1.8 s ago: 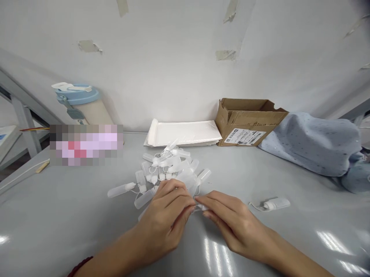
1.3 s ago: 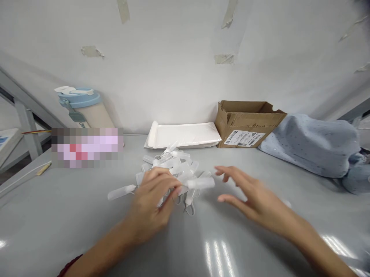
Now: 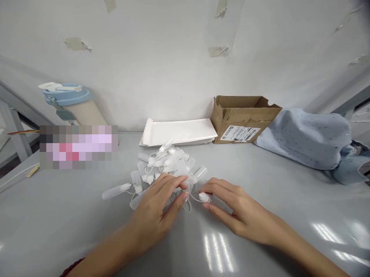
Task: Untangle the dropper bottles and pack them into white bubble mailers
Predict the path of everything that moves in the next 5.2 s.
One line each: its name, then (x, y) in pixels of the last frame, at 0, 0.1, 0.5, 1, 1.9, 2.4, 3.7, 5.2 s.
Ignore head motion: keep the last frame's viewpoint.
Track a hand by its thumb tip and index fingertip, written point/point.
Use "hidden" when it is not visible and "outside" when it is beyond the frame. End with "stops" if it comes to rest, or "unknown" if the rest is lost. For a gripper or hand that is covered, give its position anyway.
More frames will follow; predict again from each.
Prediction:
translucent dropper bottle: (206, 198) (206, 198) (204, 199) (205, 198) (207, 198) (206, 200) (201, 205) (204, 201)
left hand: (183, 194)/(191, 180) (182, 192)/(191, 185) (185, 195)/(193, 198) (185, 194)/(194, 197) (187, 197)/(195, 198) (187, 197)/(195, 200) (190, 207)/(200, 213) (186, 190)/(193, 197)
right hand: (207, 206)/(198, 198) (207, 206)/(198, 198) (205, 205)/(194, 197) (206, 205)/(196, 200) (207, 206)/(196, 199) (207, 208)/(197, 202) (215, 206)/(199, 201) (196, 202)/(189, 192)

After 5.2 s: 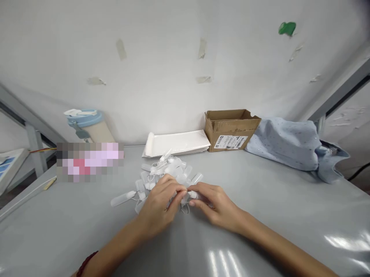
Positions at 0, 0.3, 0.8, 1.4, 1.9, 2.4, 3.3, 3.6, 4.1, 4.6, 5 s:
translucent dropper bottle: (194, 195) (179, 169) hidden hidden hidden hidden hidden hidden hidden hidden hidden
white bubble mailer: (177, 142) (177, 142) (177, 142) (176, 140) (189, 150) (210, 177) (229, 176) (227, 177) (222, 185) (222, 177) (221, 172)
translucent dropper bottle: (166, 155) (166, 155) (166, 155) (166, 155) (166, 155) (166, 155) (168, 155) (163, 155) (194, 180) hidden hidden
translucent dropper bottle: hidden hidden hidden hidden hidden hidden (170, 170) (170, 170) (169, 170) (167, 170) (164, 164)
left hand: (183, 191)/(189, 197) (163, 169)/(167, 173) (174, 192)/(180, 184) (170, 192)/(178, 186) (153, 161)/(152, 162) (179, 184)/(186, 179) (162, 162)/(169, 159) (161, 160)/(165, 158) (185, 185)/(189, 182) (168, 172)/(170, 161) (166, 169)/(163, 154)
right hand: (191, 202)/(186, 194) (200, 178)/(197, 172) (175, 157)/(169, 139) (176, 152)/(171, 129) (190, 167)/(186, 142) (203, 195)/(197, 161) (219, 181)/(211, 166) (216, 183)/(210, 169) (208, 192)/(202, 176) (212, 185)/(207, 167) (219, 179)/(214, 163)

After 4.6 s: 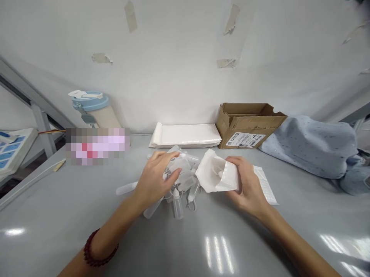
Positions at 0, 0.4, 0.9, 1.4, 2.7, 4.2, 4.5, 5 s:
white bubble mailer: (234, 177) (234, 172) (234, 182) (241, 189) (239, 194) (305, 227) (281, 225) (230, 203)
translucent dropper bottle: (176, 165) (174, 159) (201, 178) hidden hidden hidden hidden hidden
translucent dropper bottle: (126, 189) (126, 189) (126, 189) (126, 189) (126, 189) (133, 186) (134, 181) (196, 192)
left hand: (177, 167)/(180, 155) (176, 164)/(173, 149) (192, 183)/(198, 178) (198, 189)/(204, 192) (197, 204)/(206, 207) (129, 182)/(135, 183) (132, 176)/(138, 176) (189, 196)/(191, 189)
right hand: (223, 185)/(220, 166) (231, 179)/(228, 162) (222, 188)/(216, 171) (215, 192)/(210, 179) (221, 173)/(221, 183) (265, 172)/(265, 187) (258, 172)/(258, 185) (220, 174)/(225, 186)

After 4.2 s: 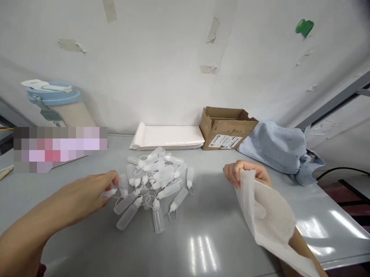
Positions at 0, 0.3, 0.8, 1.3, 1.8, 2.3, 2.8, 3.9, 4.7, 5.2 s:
white bubble mailer: (271, 218) (253, 218) (211, 202) (214, 206) (214, 208) (210, 214) (213, 200) (219, 203) (226, 199) (229, 201)
translucent dropper bottle: (109, 193) (110, 187) (177, 195) hidden hidden hidden hidden hidden hidden hidden
left hand: (105, 188)/(112, 189) (109, 182)/(115, 181) (171, 199)/(173, 191) (177, 202)/(180, 216) (175, 211)/(174, 229) (175, 205)/(169, 226) (178, 188)/(177, 186) (173, 197)/(179, 197) (180, 196)/(189, 191) (179, 200)/(188, 202)
right hand: (241, 171)/(241, 184) (235, 171)/(235, 183) (203, 175)/(207, 186) (200, 180)/(202, 193) (200, 182)/(201, 195) (196, 187)/(198, 202) (208, 173)/(206, 183) (176, 233)/(175, 198) (202, 207)/(188, 207) (207, 211)/(190, 214)

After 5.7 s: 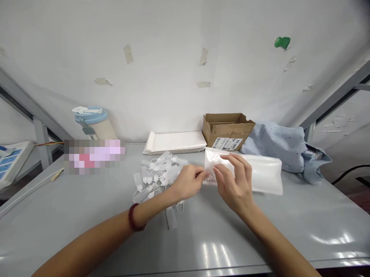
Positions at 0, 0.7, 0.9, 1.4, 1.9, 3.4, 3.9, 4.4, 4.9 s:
white bubble mailer: (243, 171) (230, 165) (231, 164) (228, 161) (223, 160) stops
white bubble mailer: (175, 142) (175, 142) (175, 142) (175, 141) (191, 168) (212, 183) (212, 186) (213, 186) (213, 190)
translucent dropper bottle: hidden hidden hidden hidden hidden (160, 173) (165, 177) (182, 175) hidden
left hand: (207, 177)/(197, 189) (198, 161)/(195, 156) (181, 148)/(181, 149) (175, 146)/(177, 150) (194, 186)/(196, 190) (165, 170)/(165, 173) (166, 178)/(166, 179) (172, 178)/(175, 175) (185, 191)/(192, 191)
right hand: (221, 172)/(216, 171) (229, 173)/(211, 167) (229, 175)/(211, 169) (220, 170)/(206, 167) (224, 156)/(219, 154) (209, 196)/(198, 174) (204, 198)/(194, 175) (201, 196)/(194, 173) (197, 202)/(189, 178)

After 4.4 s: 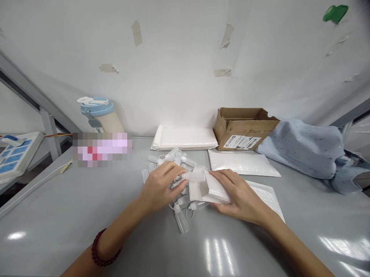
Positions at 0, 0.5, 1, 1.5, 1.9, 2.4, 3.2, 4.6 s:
white bubble mailer: (234, 193) (235, 200) (237, 185) (233, 191) (234, 201) (234, 201) (235, 201) (231, 199)
translucent dropper bottle: hidden hidden (182, 183) (193, 181) hidden hidden hidden hidden
left hand: (184, 179)/(187, 176) (199, 194)/(206, 195) (178, 187)/(179, 186) (184, 184)/(188, 181) (195, 198)/(205, 199) (188, 190)/(198, 189) (196, 193)/(202, 198) (190, 187)/(198, 181)
right hand: (215, 200)/(208, 174) (211, 206)/(202, 180) (233, 191)/(229, 164) (221, 201)/(214, 172) (212, 210)/(203, 182) (212, 209)/(203, 183) (213, 205)/(203, 181) (210, 203)/(203, 176)

